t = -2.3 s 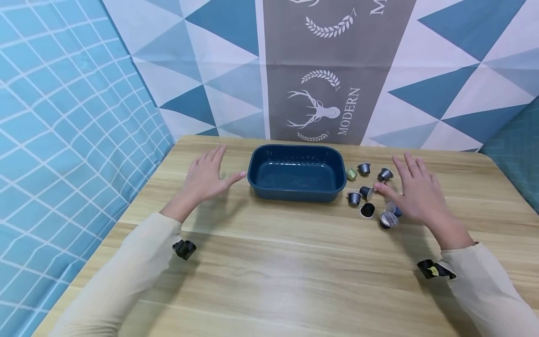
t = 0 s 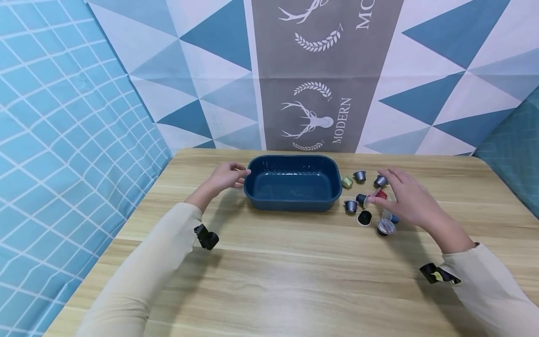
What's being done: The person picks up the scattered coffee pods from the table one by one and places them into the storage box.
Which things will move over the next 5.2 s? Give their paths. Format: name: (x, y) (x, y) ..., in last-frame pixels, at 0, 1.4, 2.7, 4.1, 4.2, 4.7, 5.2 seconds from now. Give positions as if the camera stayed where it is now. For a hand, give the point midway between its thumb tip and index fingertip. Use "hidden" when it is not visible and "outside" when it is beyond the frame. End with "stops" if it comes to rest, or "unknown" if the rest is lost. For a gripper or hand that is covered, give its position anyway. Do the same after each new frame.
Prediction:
dark teal storage box: (292, 183) (292, 182) (290, 190) (292, 199) (292, 201) (294, 205) (293, 206)
left hand: (242, 170) (243, 176) (240, 182) (239, 192) (239, 193) stops
right hand: (371, 186) (371, 195) (373, 207) (377, 227) stops

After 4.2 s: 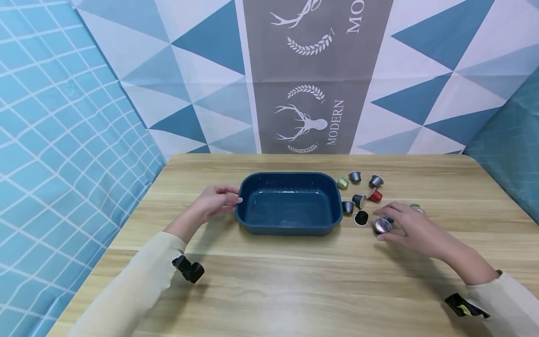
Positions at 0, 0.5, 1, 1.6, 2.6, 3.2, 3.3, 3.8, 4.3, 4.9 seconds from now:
dark teal storage box: (289, 203) (290, 208) (290, 208) (288, 214) stops
coffee pod with silver foil lid: (382, 227) (381, 227) (381, 226) (380, 227) (378, 225) (372, 220) (370, 219) (366, 213) (359, 207) (353, 204)
right hand: (373, 228) (371, 230) (370, 229) (371, 230) (369, 228) (363, 223) (362, 222) (358, 216) (351, 213) (345, 208)

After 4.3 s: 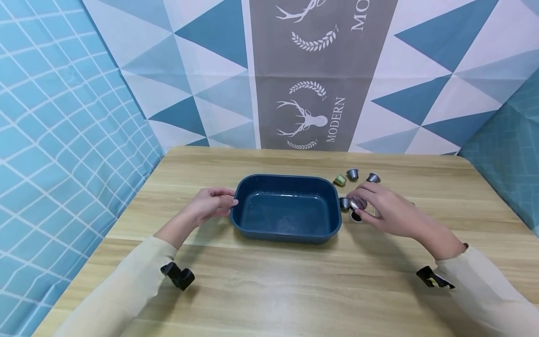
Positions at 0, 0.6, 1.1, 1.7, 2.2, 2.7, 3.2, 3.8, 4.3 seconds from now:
coffee pod with silver foil lid: (358, 203) (353, 199) (348, 199) (338, 192) (321, 190) (305, 187) (289, 183) (276, 180) (266, 184)
right hand: (350, 208) (345, 204) (338, 202) (330, 197) (312, 193) (296, 191) (280, 186) (265, 183) (257, 188)

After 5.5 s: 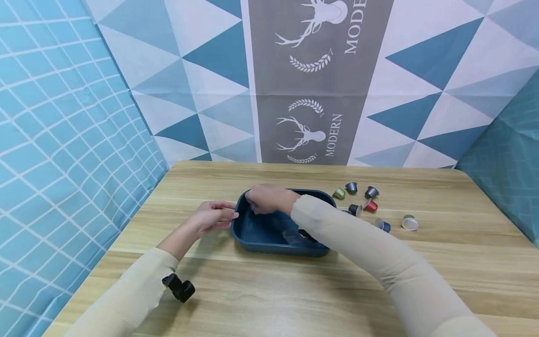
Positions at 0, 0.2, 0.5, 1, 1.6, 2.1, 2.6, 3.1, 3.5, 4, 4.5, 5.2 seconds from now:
right hand: (248, 209) (247, 209) (247, 209) (250, 207) (259, 207) (269, 206) (279, 208) (300, 210) (320, 209) (337, 210) (346, 220) (349, 230)

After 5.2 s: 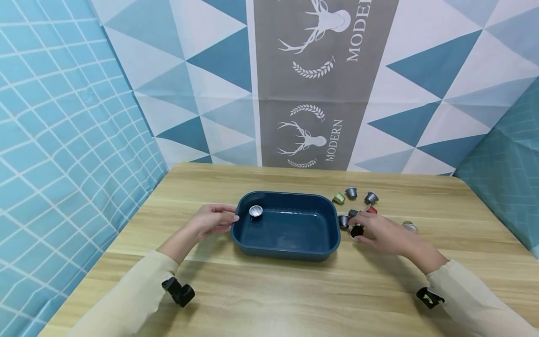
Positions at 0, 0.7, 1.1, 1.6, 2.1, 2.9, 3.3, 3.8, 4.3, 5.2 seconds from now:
black coffee pod: (356, 231) (357, 233) (357, 229) (355, 222) (350, 217) (342, 212) (337, 209) (327, 205) (317, 202) (303, 199)
right hand: (349, 235) (352, 238) (351, 233) (350, 225) (344, 219) (336, 214) (331, 212) (321, 208) (310, 205) (295, 203)

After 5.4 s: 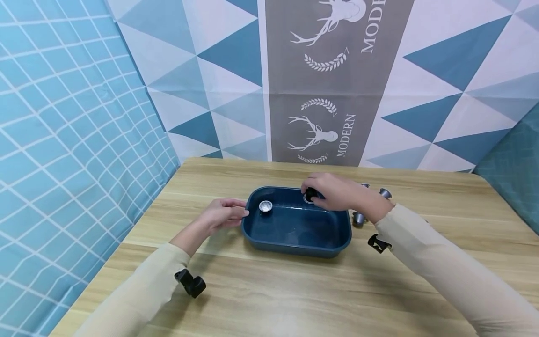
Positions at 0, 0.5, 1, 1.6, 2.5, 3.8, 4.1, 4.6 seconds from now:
black coffee pod: (311, 195) (298, 193) (288, 198) (284, 205) (279, 209) stops
right hand: (302, 198) (290, 197) (281, 201) (279, 207) (276, 208) (282, 208) (289, 209) (299, 211)

